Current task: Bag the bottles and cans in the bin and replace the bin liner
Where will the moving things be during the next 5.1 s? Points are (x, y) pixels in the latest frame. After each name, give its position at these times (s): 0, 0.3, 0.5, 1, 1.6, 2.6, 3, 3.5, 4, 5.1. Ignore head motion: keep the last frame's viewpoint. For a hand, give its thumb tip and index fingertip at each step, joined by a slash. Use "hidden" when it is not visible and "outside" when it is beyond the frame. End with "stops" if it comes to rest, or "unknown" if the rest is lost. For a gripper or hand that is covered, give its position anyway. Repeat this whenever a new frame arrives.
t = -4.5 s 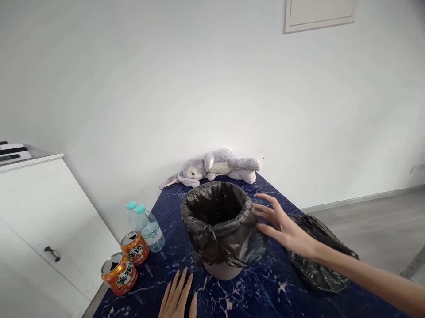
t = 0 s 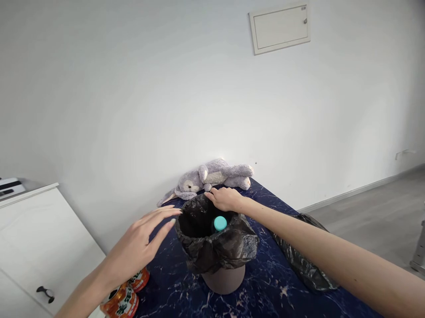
orange soda can: (139, 278) (139, 278) (137, 275) (159, 209) (214, 223) (214, 223) (214, 223) (214, 223) (214, 223) hidden
orange soda can: (121, 302) (121, 302) (121, 302) (121, 302) (121, 302) (132, 299) (138, 222) (203, 226) (203, 226) hidden
black bin liner: (216, 234) (216, 234) (216, 234) (216, 234) (216, 234) (216, 234) (216, 234) (216, 234) (216, 234) (193, 199)
left hand: (173, 224)/(181, 212) (144, 242)/(140, 234) (140, 267)/(137, 254) (162, 214)/(150, 192) (134, 240)/(133, 225) (137, 274)/(132, 288) (131, 199)/(136, 209) (191, 197)/(203, 191) (178, 227)/(182, 240) (163, 179)/(161, 177)

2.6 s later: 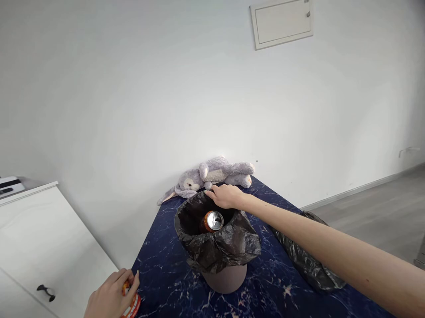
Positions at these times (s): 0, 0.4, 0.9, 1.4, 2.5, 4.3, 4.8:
orange soda can: (129, 299) (134, 219) (203, 225) (203, 225) hidden hidden hidden
black bin liner: (217, 234) (217, 234) (217, 234) (217, 234) (192, 195) hidden (162, 298)
left hand: (135, 273)/(130, 288) (126, 195)/(132, 206) (190, 193)/(202, 187) (177, 225)/(182, 239) (161, 175)/(159, 173) unknown
right hand: (206, 192)/(213, 193) (206, 194)/(214, 194) (205, 194)/(214, 194) (220, 181)/(215, 195) (227, 142)/(228, 134) (194, 160)/(193, 160) (291, 241)/(278, 222)

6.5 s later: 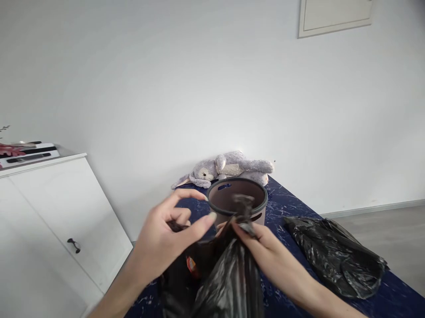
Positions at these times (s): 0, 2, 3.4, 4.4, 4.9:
black bin liner: (216, 274) (194, 288) (242, 284) (241, 273) (239, 274)
left hand: (212, 213)/(202, 204) (195, 272)/(191, 230) (229, 264)/(232, 279) (229, 256)/(253, 264) (255, 263)/(267, 241)
right hand: (229, 221)/(217, 234) (209, 264)/(210, 268) (237, 235)/(241, 248) (232, 313)/(222, 233) unknown

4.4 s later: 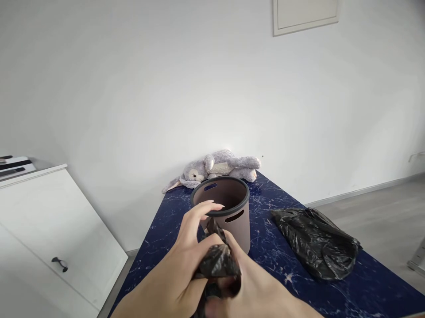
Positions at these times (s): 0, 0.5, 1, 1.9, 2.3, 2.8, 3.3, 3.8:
black bin liner: (216, 278) (214, 279) (213, 279) (223, 291) (228, 292) (238, 281) (231, 285) (227, 287)
left hand: (204, 262)/(227, 267) (226, 268)/(236, 244) (198, 245)/(197, 226) (209, 272)/(210, 280) (215, 256)/(213, 265) (219, 257)/(219, 265) (226, 225)/(232, 231) (213, 229)/(209, 245)

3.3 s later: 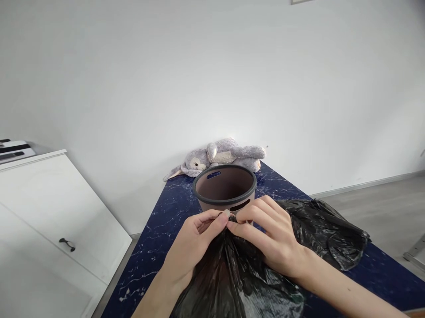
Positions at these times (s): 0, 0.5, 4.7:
black bin liner: (236, 278) (231, 280) (278, 182)
spare black bin liner: (325, 231) (325, 231) (297, 259)
left hand: (231, 214)/(237, 221) (216, 218)/(210, 234) (194, 256)/(190, 258)
right hand: (239, 223)/(231, 230) (265, 240)/(249, 254) (305, 273)/(292, 245)

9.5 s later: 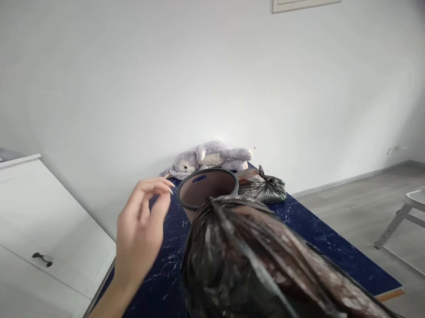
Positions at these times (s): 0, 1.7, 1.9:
mauve plastic waste bin: (207, 196) (227, 221) (210, 206)
left hand: (166, 190)/(170, 195) (210, 224)/(209, 199) (196, 214)/(189, 192)

